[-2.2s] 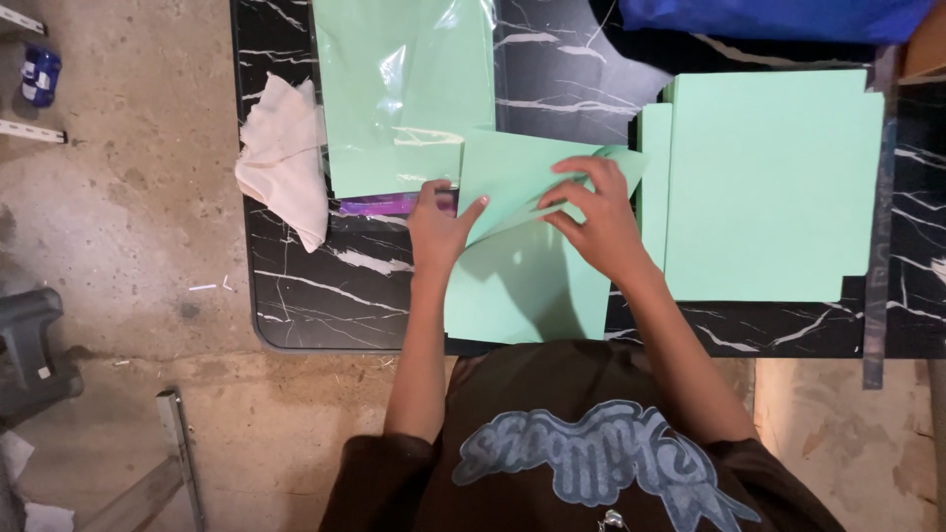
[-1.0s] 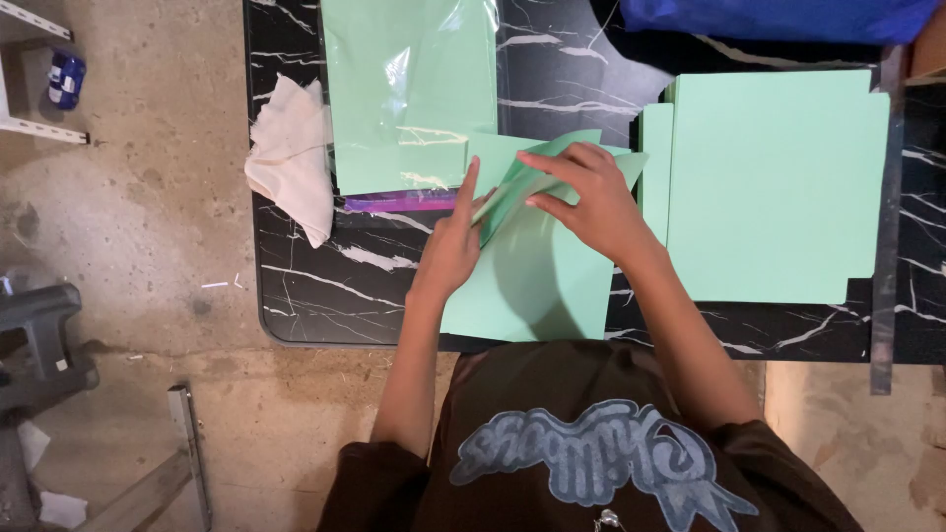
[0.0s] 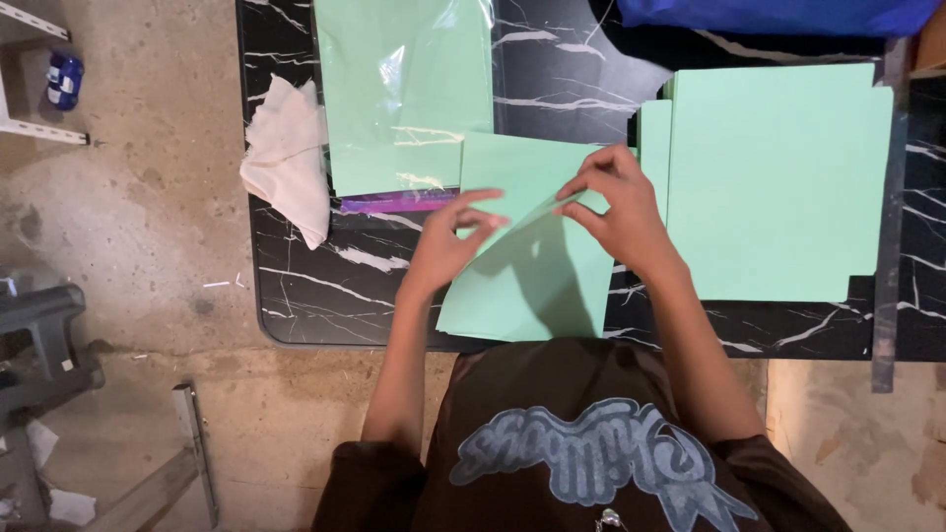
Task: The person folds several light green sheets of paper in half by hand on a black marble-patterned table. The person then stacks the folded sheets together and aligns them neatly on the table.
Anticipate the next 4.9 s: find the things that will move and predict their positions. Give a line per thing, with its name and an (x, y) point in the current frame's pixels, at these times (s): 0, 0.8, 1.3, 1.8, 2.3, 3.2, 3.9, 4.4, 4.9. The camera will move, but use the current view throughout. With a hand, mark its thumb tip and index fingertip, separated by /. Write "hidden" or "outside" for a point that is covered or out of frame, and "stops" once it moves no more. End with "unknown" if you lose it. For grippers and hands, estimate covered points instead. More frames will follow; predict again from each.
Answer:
left hand: (502, 225)/(500, 194) (458, 200)/(452, 173) (472, 219)/(471, 204) (457, 207)/(435, 182) (461, 216)/(459, 208) (469, 209)/(461, 190) (469, 208)/(465, 196) (468, 217)/(440, 173) (480, 229)/(477, 206)
right hand: (558, 214)/(562, 192) (554, 221)/(551, 206) (529, 209)/(520, 190) (543, 219)/(538, 207) (506, 194)/(498, 153) (541, 220)/(525, 189) (546, 214)/(532, 205) (541, 214)/(538, 197) (527, 206)/(521, 187)

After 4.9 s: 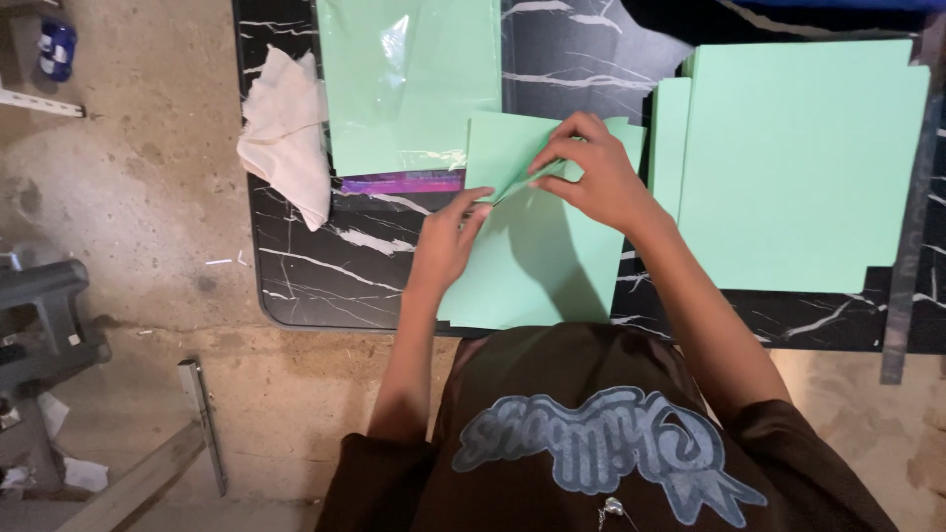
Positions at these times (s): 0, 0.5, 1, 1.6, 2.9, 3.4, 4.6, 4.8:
left hand: (488, 212)/(486, 189) (496, 213)/(488, 198) (484, 187)/(458, 174) (468, 195)/(453, 170) (475, 171)/(465, 171) (478, 193)/(473, 180) (474, 176)/(466, 177) (476, 181)/(469, 177)
right hand: (538, 189)/(533, 169) (547, 189)/(539, 124) (553, 207)/(547, 190) (550, 228)/(540, 219) (552, 270)/(539, 256) (515, 195)/(506, 143) (535, 219)/(531, 199) (519, 203)/(511, 160)

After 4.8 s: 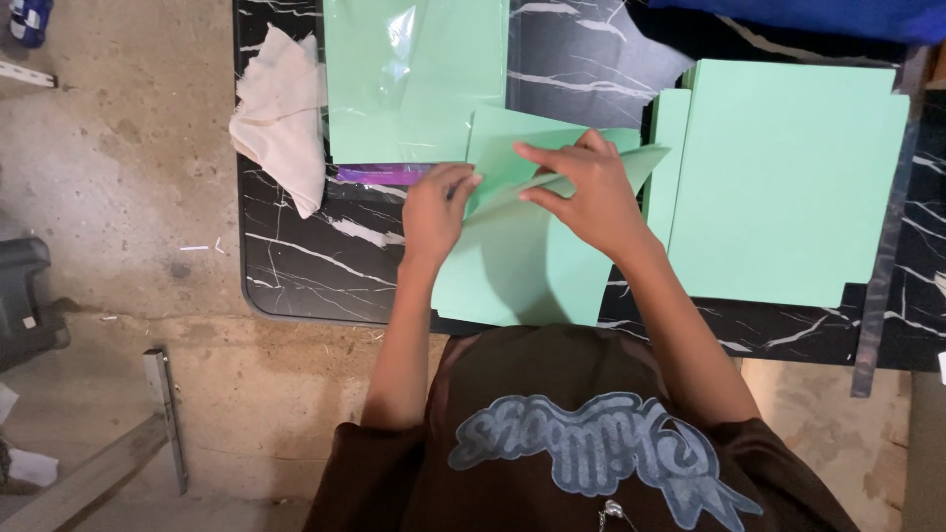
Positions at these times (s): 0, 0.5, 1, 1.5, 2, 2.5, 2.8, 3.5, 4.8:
left hand: (478, 176)/(471, 172) (490, 188)/(476, 189) (487, 189)/(476, 194) (487, 195)/(483, 197) (481, 164)/(463, 162) (469, 170)/(463, 166) (478, 183)/(472, 177) (468, 169)/(461, 161) (502, 183)/(486, 157)
right hand: (523, 201)/(518, 156) (525, 201)/(516, 144) (538, 207)/(522, 142) (542, 203)/(544, 186) (545, 217)/(545, 204) (527, 211)/(521, 157) (522, 200)/(514, 144) (534, 230)/(535, 213) (542, 225)/(545, 212)

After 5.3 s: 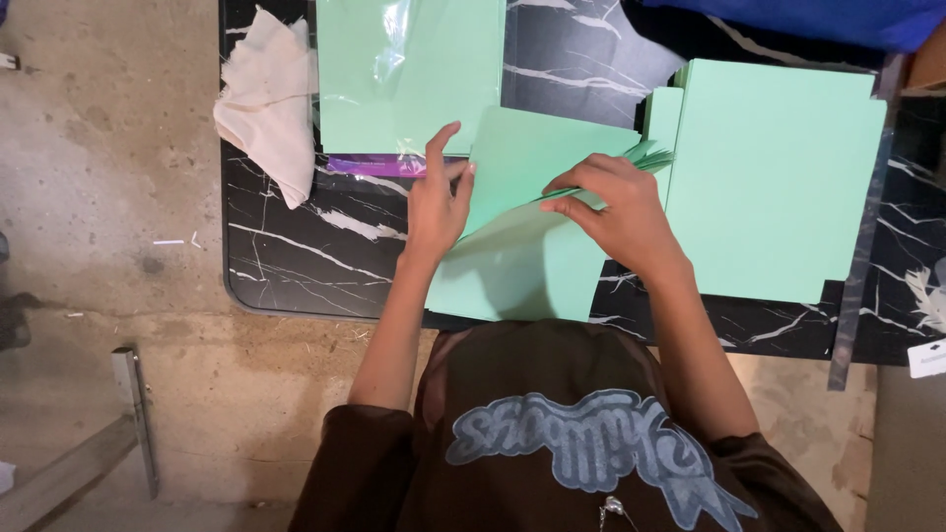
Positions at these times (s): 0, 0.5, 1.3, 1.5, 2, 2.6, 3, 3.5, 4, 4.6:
left hand: (470, 168)/(450, 123) (479, 182)/(476, 167) (499, 172)/(481, 156) (497, 169)/(474, 156) (480, 172)/(469, 132) (487, 183)/(480, 138) (483, 185)/(478, 148) (481, 154)/(469, 152) (488, 176)/(489, 163) (490, 191)/(487, 184)
right hand: (545, 207)/(554, 188) (521, 186)/(517, 146) (563, 207)/(546, 191) (562, 211)/(547, 196) (549, 204)/(541, 190) (534, 205)/(530, 188) (526, 207)/(533, 189) (543, 223)/(546, 207) (556, 194)/(537, 190) (548, 195)/(537, 195)

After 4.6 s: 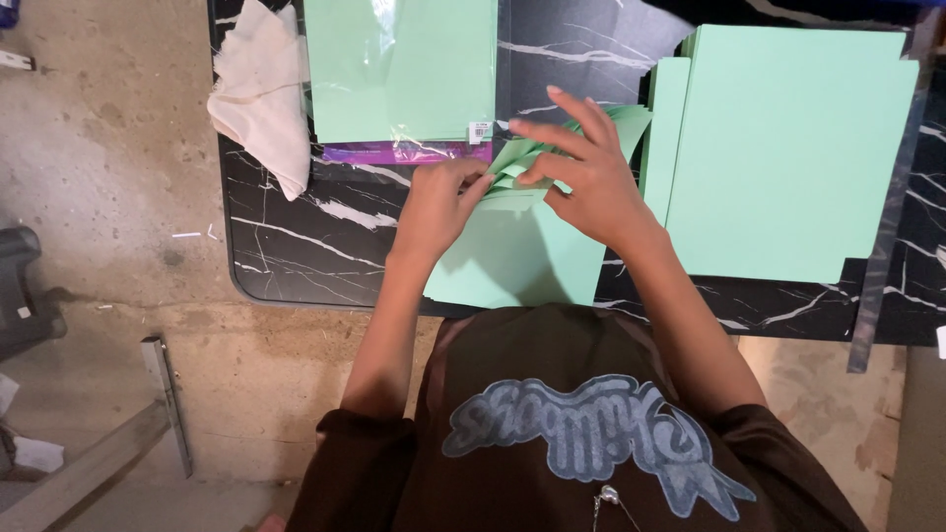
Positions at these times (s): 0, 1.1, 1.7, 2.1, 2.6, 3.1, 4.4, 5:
thin stack of light green paper sheets: (532, 214) (531, 212) (538, 216) (545, 222) (618, 244) (603, 260) (586, 194) (612, 190)
left hand: (489, 180)/(486, 173) (518, 185)/(511, 155) (523, 185)/(526, 170) (536, 256)/(541, 175) (506, 243)/(510, 227) (511, 268)/(494, 240) (507, 211)/(485, 186) (497, 189)/(466, 150)
right hand: (549, 182)/(537, 184) (565, 193)/(541, 191) (576, 199)/(551, 196) (572, 207)/(560, 198) (712, 237)/(830, 175) (674, 266)/(698, 234) (639, 220)/(647, 206) (706, 201)/(753, 187)

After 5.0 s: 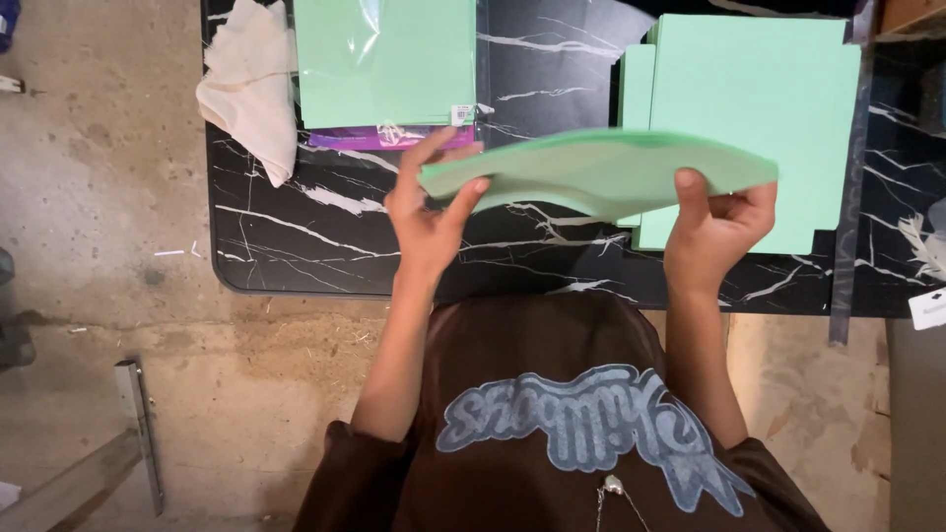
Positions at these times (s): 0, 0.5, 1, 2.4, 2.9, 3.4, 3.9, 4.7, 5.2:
thin stack of light green paper sheets: (591, 171) (545, 184) (542, 183) (538, 187) (534, 194) (537, 185) stops
left hand: (481, 174)/(450, 137) (479, 141)/(441, 112) (453, 128)/(449, 117) (494, 172)/(494, 176) (473, 138)/(451, 134) (489, 167)/(486, 158) (468, 126)/(453, 121) (474, 122)/(453, 118) (462, 138)/(460, 128)
right hand: (682, 178)/(726, 164) (619, 135)/(640, 132) (635, 143)/(639, 135) (536, 190)/(545, 130) (550, 194)/(536, 180) (539, 166)/(525, 126) (552, 165)/(546, 147) (555, 161)/(538, 148) (543, 151)/(523, 124)

